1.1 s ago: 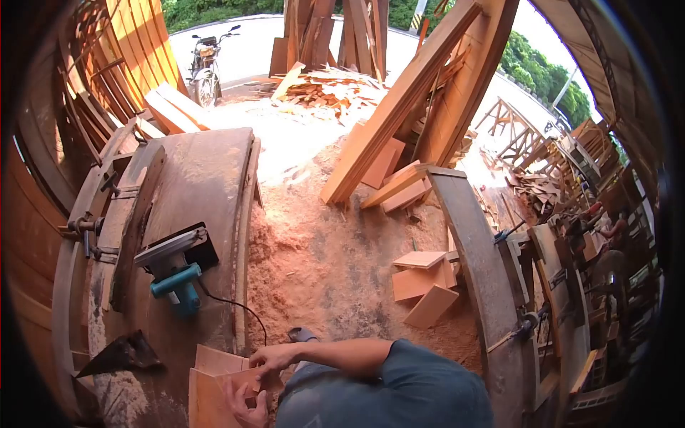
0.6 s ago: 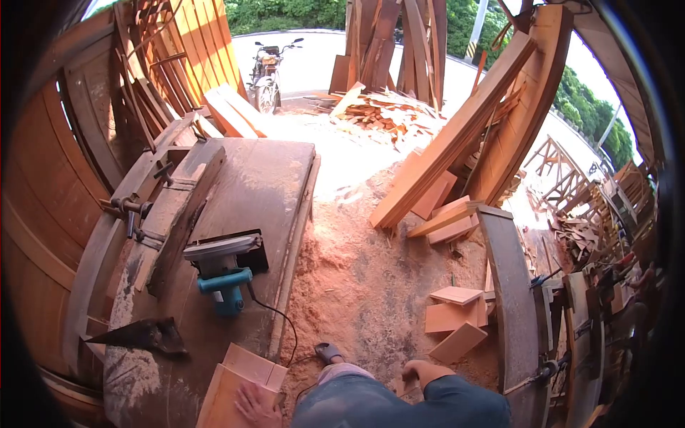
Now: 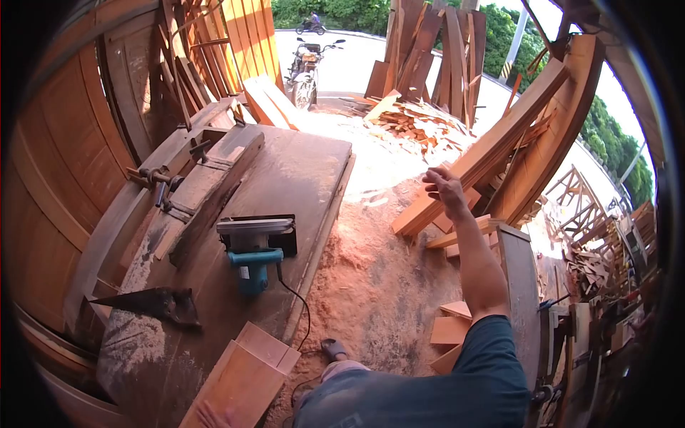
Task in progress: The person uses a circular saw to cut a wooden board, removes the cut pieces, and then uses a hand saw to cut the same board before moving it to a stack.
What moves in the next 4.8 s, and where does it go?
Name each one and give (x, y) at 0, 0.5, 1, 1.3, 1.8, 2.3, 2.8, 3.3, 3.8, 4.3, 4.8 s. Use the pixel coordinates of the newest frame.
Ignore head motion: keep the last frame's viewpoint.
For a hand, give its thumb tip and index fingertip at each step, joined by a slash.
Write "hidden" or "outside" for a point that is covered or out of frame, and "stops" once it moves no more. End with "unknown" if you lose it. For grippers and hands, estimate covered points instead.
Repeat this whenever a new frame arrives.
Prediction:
long pale wooden board: (233, 394) (221, 413) (198, 412) (204, 402) (212, 400) stops
teal circular saw: (255, 253) (255, 253) (255, 253) (255, 253) (251, 251) (293, 312) (280, 389) (273, 388) (272, 385) stops
left hand: (230, 411)/(203, 403) outside outside outside (284, 360)/(259, 339) (213, 374)/(189, 365) (239, 378)/(200, 346) (238, 376)/(202, 345) (234, 374)/(200, 345) stops
right hand: (429, 171)/(427, 171) (283, 353)/(285, 336) (231, 336)/(248, 332) (222, 323)/(243, 323) (248, 272)/(239, 254) (278, 325)/(281, 317) (270, 417)/(273, 397) (261, 410)/(267, 401) (261, 409)/(264, 398) stops

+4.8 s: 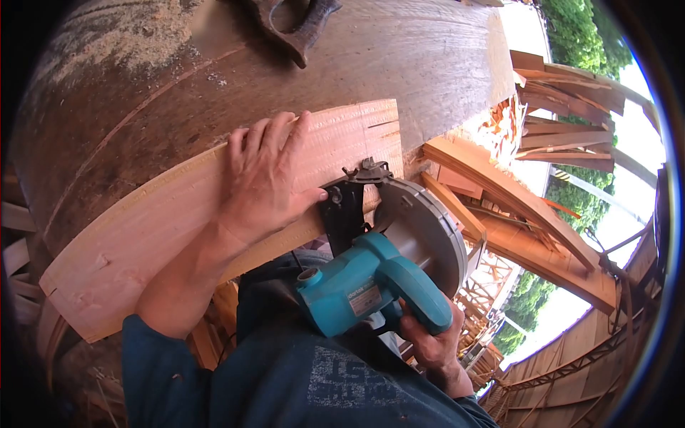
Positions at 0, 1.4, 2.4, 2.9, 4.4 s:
long pale wooden board: (219, 212) (215, 207) (202, 195) (193, 193) (172, 173)
teal circular saw: (383, 261) (379, 242) (374, 206) (373, 184) (364, 135)
left hand: (316, 196)/(305, 112) (308, 172)/(296, 112) (301, 137)/(292, 114) (293, 131)/(291, 106) (238, 99)/(253, 128)
right hand: (400, 318)/(407, 301) (402, 308)/(409, 289) (402, 279)/(410, 263) (404, 264)/(412, 243) (414, 216)/(412, 196)

